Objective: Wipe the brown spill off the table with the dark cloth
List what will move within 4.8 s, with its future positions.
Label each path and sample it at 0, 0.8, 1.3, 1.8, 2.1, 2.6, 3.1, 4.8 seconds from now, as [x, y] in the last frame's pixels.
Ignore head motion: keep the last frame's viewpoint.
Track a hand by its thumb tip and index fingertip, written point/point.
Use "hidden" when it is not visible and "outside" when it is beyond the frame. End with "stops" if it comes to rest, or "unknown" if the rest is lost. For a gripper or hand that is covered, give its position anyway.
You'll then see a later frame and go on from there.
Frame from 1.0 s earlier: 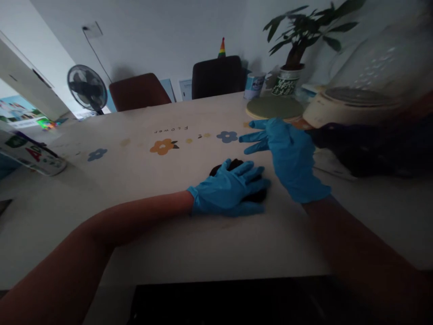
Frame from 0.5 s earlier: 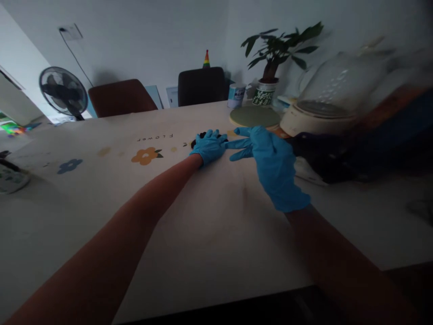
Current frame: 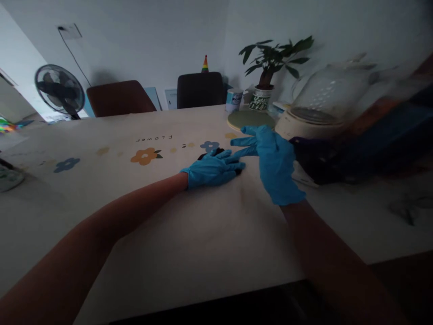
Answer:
dark cloth: [219, 162] [148, 213] [148, 186] [191, 140] [186, 129] [202, 127] [207, 165] [140, 150]
left hand: [236, 173]/[245, 165] [151, 240]/[173, 229] [156, 203]/[172, 189] [207, 144]/[209, 139] [204, 126]/[201, 125] [218, 128]/[217, 126] [221, 181]/[229, 173] [152, 150]/[153, 145]
right hand: [256, 124]/[238, 128] [252, 120]/[235, 135] [221, 140]/[212, 153] [204, 177]/[199, 175] [199, 190]/[195, 168] [209, 174]/[208, 159] [224, 157]/[220, 152] [215, 161]/[214, 152]

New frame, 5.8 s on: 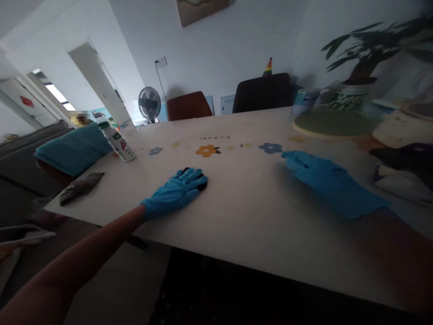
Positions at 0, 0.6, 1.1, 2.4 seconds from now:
dark cloth: [192, 179] [179, 159] [252, 158] [176, 145]
left hand: [199, 191]/[206, 181] [193, 160]/[192, 154] [271, 166]/[272, 157] [188, 142]/[185, 141]

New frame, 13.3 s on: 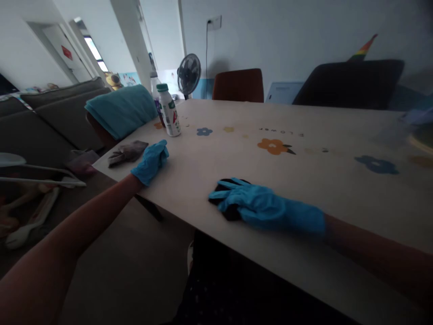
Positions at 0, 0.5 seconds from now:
dark cloth: [228, 200] [209, 174]
right hand: [230, 213]/[217, 215] [201, 180]/[192, 170]

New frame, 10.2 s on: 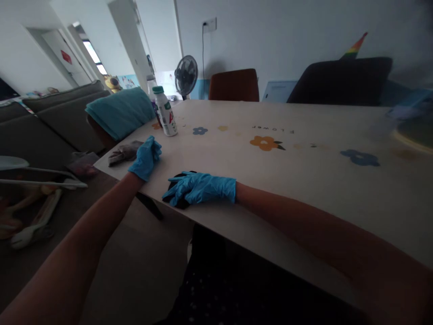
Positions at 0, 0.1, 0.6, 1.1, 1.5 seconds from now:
dark cloth: [181, 190] [188, 194] [296, 210] [350, 203] [240, 172]
right hand: [181, 203]/[169, 210] [190, 206]/[179, 216] [299, 207]/[299, 230] [350, 210]/[320, 183] [230, 177]/[224, 161]

